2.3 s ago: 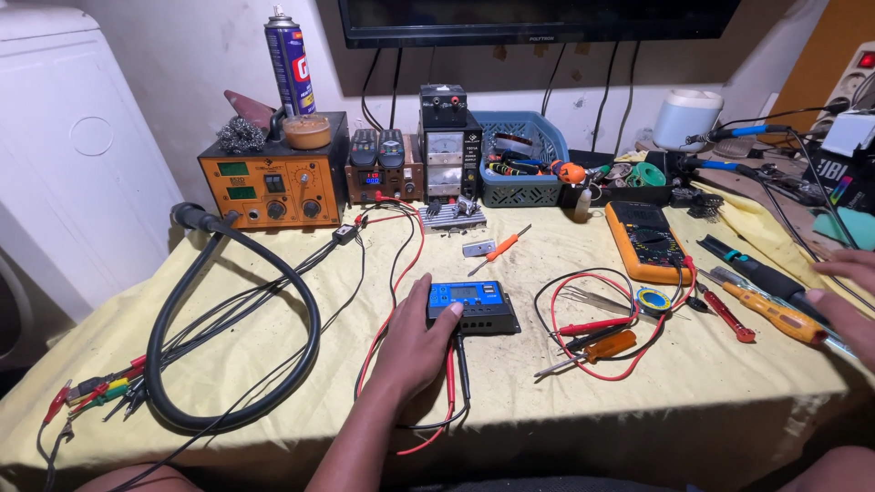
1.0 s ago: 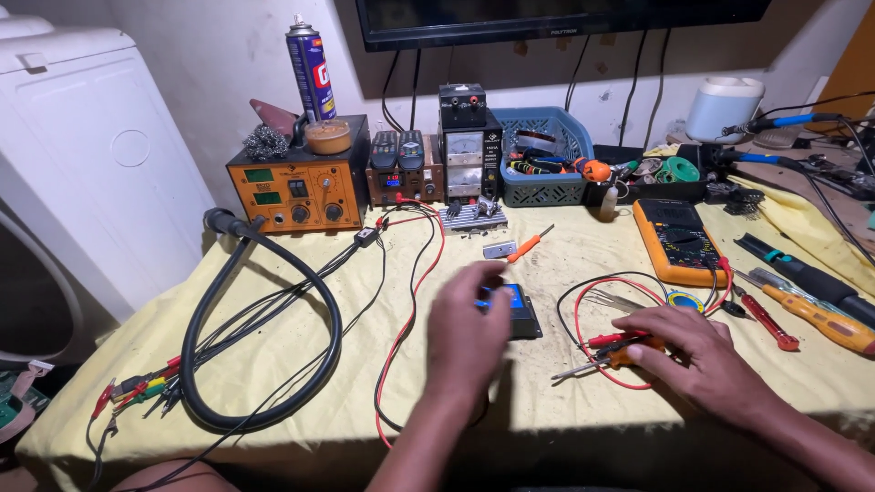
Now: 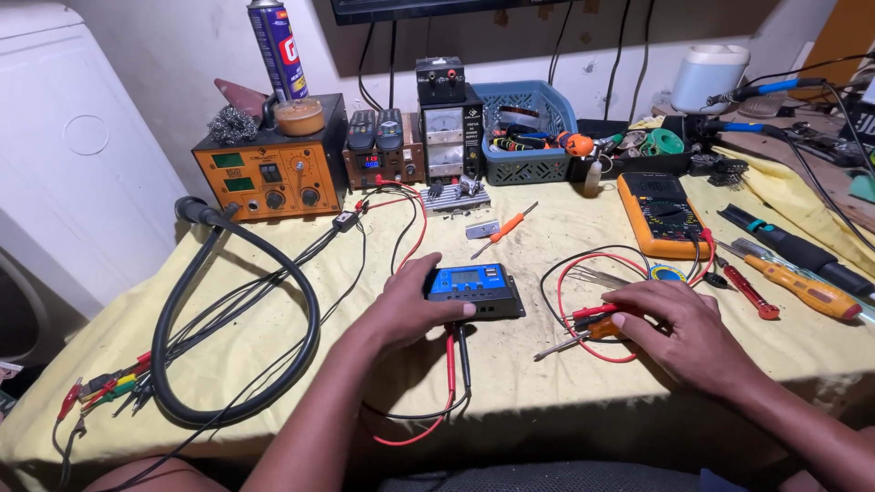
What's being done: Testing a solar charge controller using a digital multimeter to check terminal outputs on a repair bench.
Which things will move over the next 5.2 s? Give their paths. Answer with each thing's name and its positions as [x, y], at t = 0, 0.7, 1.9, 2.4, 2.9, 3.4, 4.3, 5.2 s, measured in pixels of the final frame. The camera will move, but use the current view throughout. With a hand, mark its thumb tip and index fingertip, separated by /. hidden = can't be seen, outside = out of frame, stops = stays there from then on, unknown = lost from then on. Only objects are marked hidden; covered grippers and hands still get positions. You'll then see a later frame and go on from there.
blue and black solar charge controller: [473, 291] [468, 291] [470, 276] [464, 269] [449, 238] [444, 234] [390, 247] [469, 246]
left hand: [471, 305]/[435, 253] [434, 328]/[437, 268] [419, 276]/[415, 247] [409, 267]/[411, 250] [407, 283]/[408, 250] [424, 267]/[416, 251] [421, 266]/[446, 246] [432, 230]/[430, 255]

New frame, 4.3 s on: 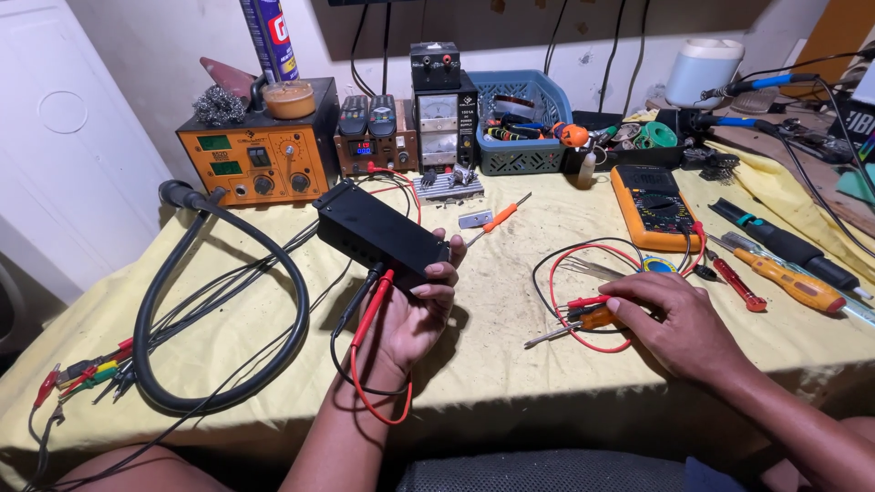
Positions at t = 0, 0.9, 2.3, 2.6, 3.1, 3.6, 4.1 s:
blue and black solar charge controller: [381, 235] [462, 236] [463, 282] stops
left hand: [413, 255]/[438, 236] [424, 219]/[422, 244] [426, 272]/[428, 273] [436, 263]/[411, 251] stops
right hand: [611, 303]/[600, 292] [611, 303]/[599, 293] [625, 293]/[610, 286] [627, 293]/[611, 286] [642, 284]/[622, 282] [667, 278]/[643, 269] [603, 321]/[586, 312]

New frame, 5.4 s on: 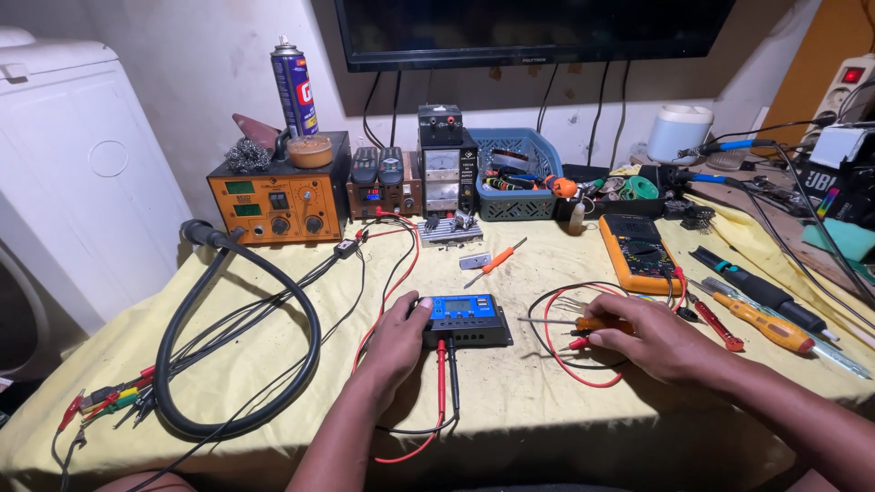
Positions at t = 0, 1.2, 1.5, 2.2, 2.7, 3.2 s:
screwdriver with translucent amber handle: [596, 324] [744, 327] stops
metal tweezers: [581, 305] [581, 305] [581, 305] [598, 271] [720, 284] [711, 283]
right hand: [593, 338]/[585, 324] [737, 314]/[743, 317] [628, 330]/[612, 311] [610, 280]/[605, 273] [740, 283]/[744, 288] [562, 263]/[551, 245]

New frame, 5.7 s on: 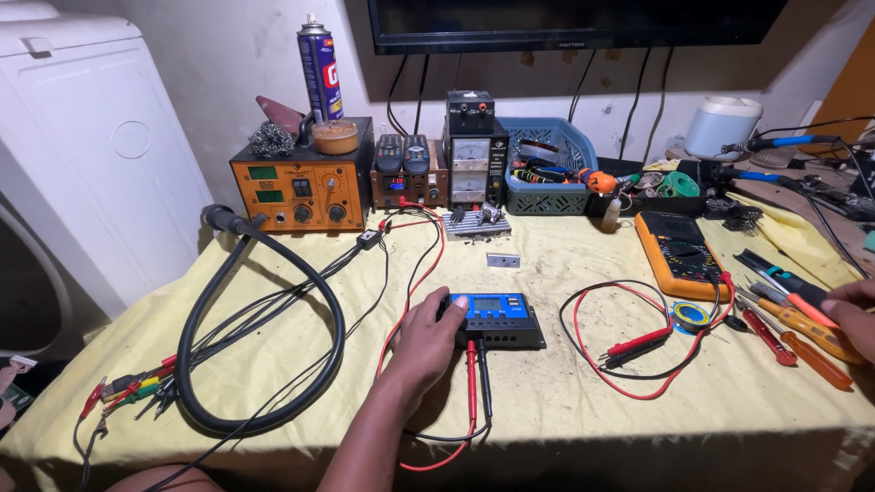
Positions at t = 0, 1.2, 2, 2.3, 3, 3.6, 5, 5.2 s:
red multimeter probe: [637, 342] [665, 330] [671, 303] [646, 293] [588, 291] [442, 253] [457, 281] [456, 278]
black multimeter probe: [634, 353] [648, 348] [660, 334] [644, 317] [603, 336] [600, 345] [579, 327] [548, 304]
left hand: [458, 297]/[443, 289] [457, 295]/[443, 288] [458, 295]/[445, 289] [448, 293]/[438, 281] [587, 328]/[592, 305] [462, 271]/[464, 267] [469, 297]/[470, 287] [469, 297]/[470, 284]
right hand: [826, 299]/[823, 300] [651, 318]/[654, 299] [679, 282]/[650, 272] [660, 285]/[651, 264] [599, 298]/[592, 281] [596, 296]/[579, 315] [597, 304]/[581, 310] [565, 277]/[546, 288]

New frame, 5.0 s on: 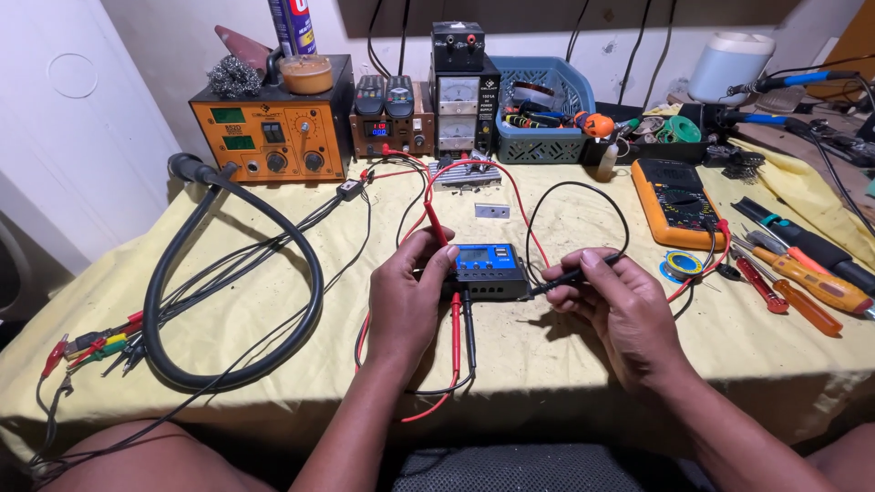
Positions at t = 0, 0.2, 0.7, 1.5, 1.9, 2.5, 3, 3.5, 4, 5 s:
black multimeter probe: [567, 277] [536, 253] [497, 240] [485, 240] [484, 240] [483, 239] [486, 249] stops
right hand: [587, 253]/[570, 260] [554, 224]/[534, 237] [496, 217]/[482, 235] [472, 221]/[465, 236] [474, 220]/[465, 237] [474, 221]/[465, 238] [484, 226]/[475, 233] stops

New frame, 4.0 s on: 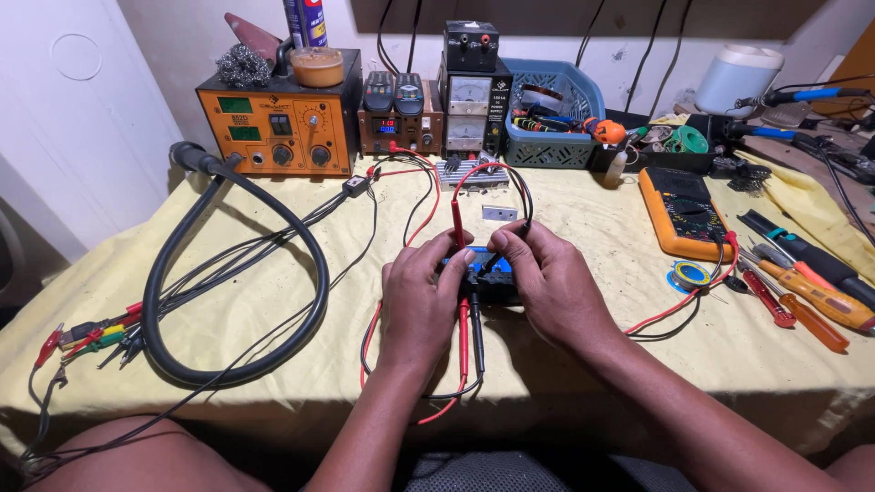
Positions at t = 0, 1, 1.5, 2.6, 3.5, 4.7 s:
black multimeter probe: [499, 254] [499, 254] [498, 253] [498, 253] [514, 246] [526, 238]
right hand: [499, 230]/[487, 240] [496, 230]/[486, 240] [496, 229]/[484, 240] [497, 230]/[487, 239] [516, 218]/[503, 241] [527, 210]/[514, 235]

